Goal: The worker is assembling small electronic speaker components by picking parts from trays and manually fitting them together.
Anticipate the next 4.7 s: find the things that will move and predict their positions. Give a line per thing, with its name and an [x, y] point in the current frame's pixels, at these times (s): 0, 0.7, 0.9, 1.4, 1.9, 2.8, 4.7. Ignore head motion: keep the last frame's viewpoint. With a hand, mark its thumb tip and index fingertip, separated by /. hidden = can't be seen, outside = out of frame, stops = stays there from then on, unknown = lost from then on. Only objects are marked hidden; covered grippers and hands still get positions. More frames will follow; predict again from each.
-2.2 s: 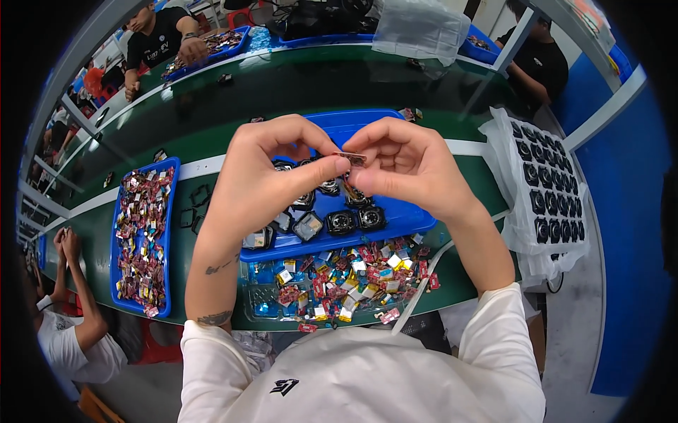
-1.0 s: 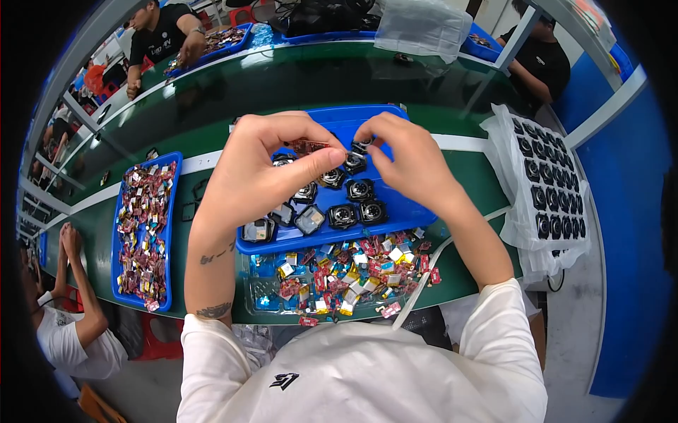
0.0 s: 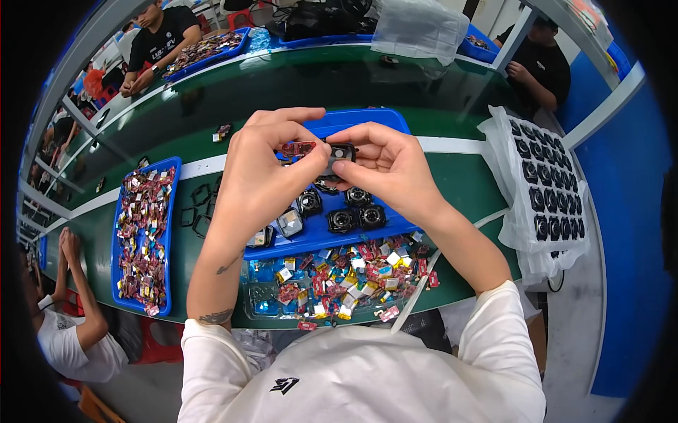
red circuit board with battery: [298, 149] [297, 156] [299, 154] [340, 133] [354, 138] [459, 111] [426, 112]
black square casing: [339, 159] [340, 158] [342, 155] [357, 139] [359, 141] [454, 112] [422, 110]
left hand: [322, 151]/[319, 150] [319, 148]/[317, 146] [321, 146]/[319, 145] [333, 148]/[329, 138] [347, 148]/[342, 146] [305, 92]/[300, 124] unknown
right hand: [337, 165]/[331, 143] [342, 156]/[332, 137] [342, 154]/[334, 138] [369, 129]/[366, 119] [365, 143]/[371, 129] [444, 105]/[451, 108] unknown

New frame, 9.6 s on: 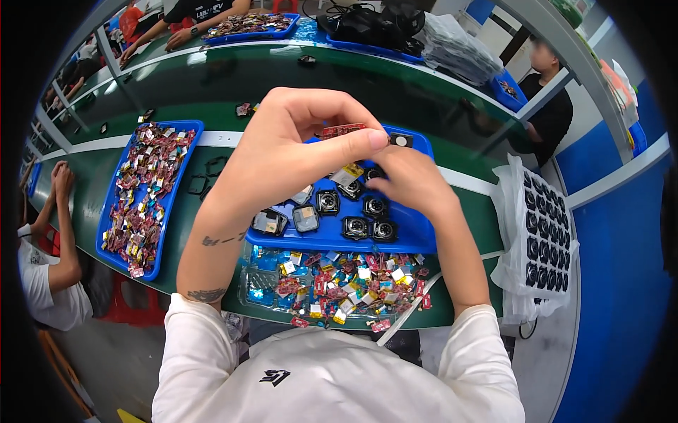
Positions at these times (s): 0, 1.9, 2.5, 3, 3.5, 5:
red circuit board with battery: [343, 131] [387, 129] [398, 132] [436, 114] [447, 148] hidden
black square casing: [351, 188] [407, 130] [412, 132] [436, 112] [444, 147] hidden
left hand: [377, 142]/[372, 143] [375, 137]/[373, 128] [390, 139]/[384, 135] [361, 83]/[347, 106] [349, 74]/[342, 110] [389, 173]/[393, 147]
right hand: [374, 182]/[370, 160] [413, 127]/[418, 116] [409, 136]/[426, 129] [440, 111]/[443, 104] [452, 133]/[451, 132] [433, 134]/[425, 124]

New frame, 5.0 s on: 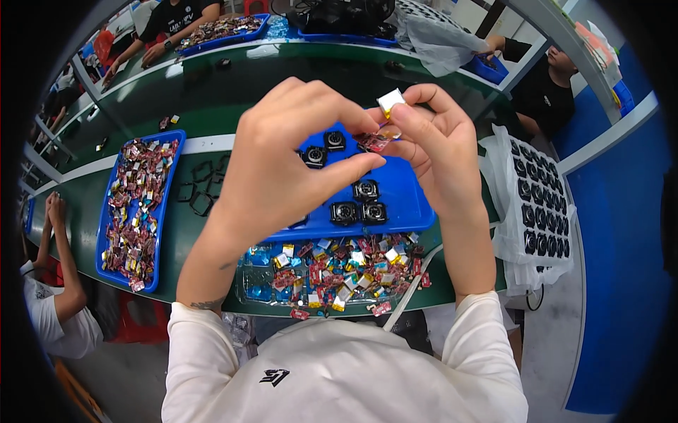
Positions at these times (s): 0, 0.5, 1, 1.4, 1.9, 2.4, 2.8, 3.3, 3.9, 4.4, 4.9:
red circuit board with battery: [374, 140] [368, 120] [369, 128] [361, 133] [337, 130] [346, 142] [354, 152] [338, 139] [337, 136] [346, 144] [329, 123]
left hand: [363, 151]/[362, 124] [357, 130]/[354, 119] [358, 121]/[349, 112] [345, 140]/[356, 125] [365, 139]/[359, 136] [374, 156]/[373, 149] [382, 165]/[377, 159] [369, 150]/[368, 145] [367, 146]/[365, 148] [375, 154]/[371, 158] [363, 130]/[364, 133]
right hand: [403, 106]/[395, 99] [370, 142]/[375, 109] [383, 137]/[382, 117] [398, 126]/[381, 124] [384, 144]/[384, 128] [414, 136]/[401, 156] [408, 141]/[395, 163] [397, 144]/[396, 141] [408, 141]/[400, 140] [398, 136]/[398, 147] [395, 145]/[383, 139]

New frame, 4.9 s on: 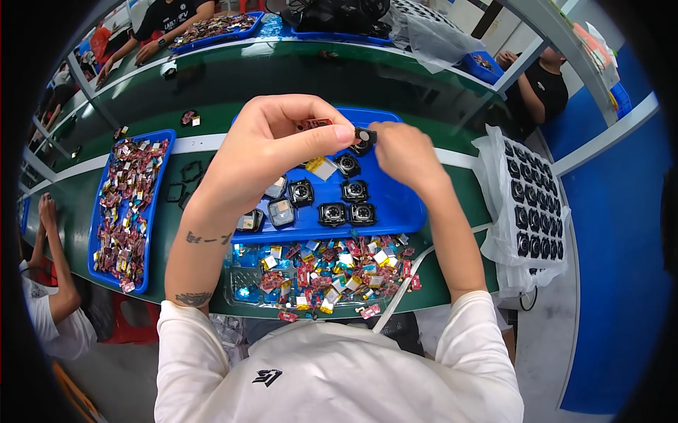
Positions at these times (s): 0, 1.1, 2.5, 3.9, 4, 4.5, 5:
red circuit board with battery: [315, 125] [308, 119] [360, 122] [377, 104] [404, 93] [408, 112] [413, 140]
black square casing: [347, 165] [345, 155] [381, 131] [378, 100] [405, 91] [408, 110] [412, 139]
left hand: [350, 132]/[351, 135] [337, 126]/[338, 129] [343, 129]/[345, 121] [346, 112]/[315, 120] [332, 95]/[312, 107] [340, 96]/[330, 121] [360, 130]/[353, 135]
right hand: [386, 145]/[375, 140] [344, 158]/[344, 144] [373, 125]/[367, 107] [392, 98]/[388, 90] [412, 89]/[409, 87] [419, 125]/[421, 123] [371, 240]/[367, 236]

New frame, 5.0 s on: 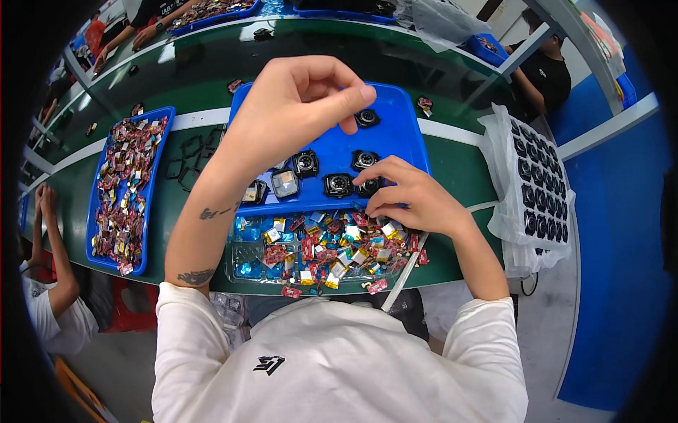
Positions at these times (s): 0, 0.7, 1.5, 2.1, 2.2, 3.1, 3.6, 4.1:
red circuit board with battery: hidden [375, 131] [376, 113] [352, 106] [353, 106] [342, 101] [331, 89] [325, 80]
black square casing: [366, 161] [366, 161] [366, 161] [366, 161] [366, 161] [366, 161] [362, 161] [372, 119]
left hand: [371, 93]/[362, 99] [364, 131]/[375, 119] [359, 109]/[351, 107] [373, 120]/[367, 116] [372, 121]/[368, 117] [369, 115]/[366, 119] [364, 101]/[361, 98] [361, 93]/[357, 92]
right hand: [377, 213]/[374, 207] [389, 103]/[376, 62] [398, 109]/[393, 96] [401, 111]/[400, 102] [401, 112]/[396, 103] [399, 110]/[397, 99] [370, 159]/[366, 142] [371, 99]/[371, 114]

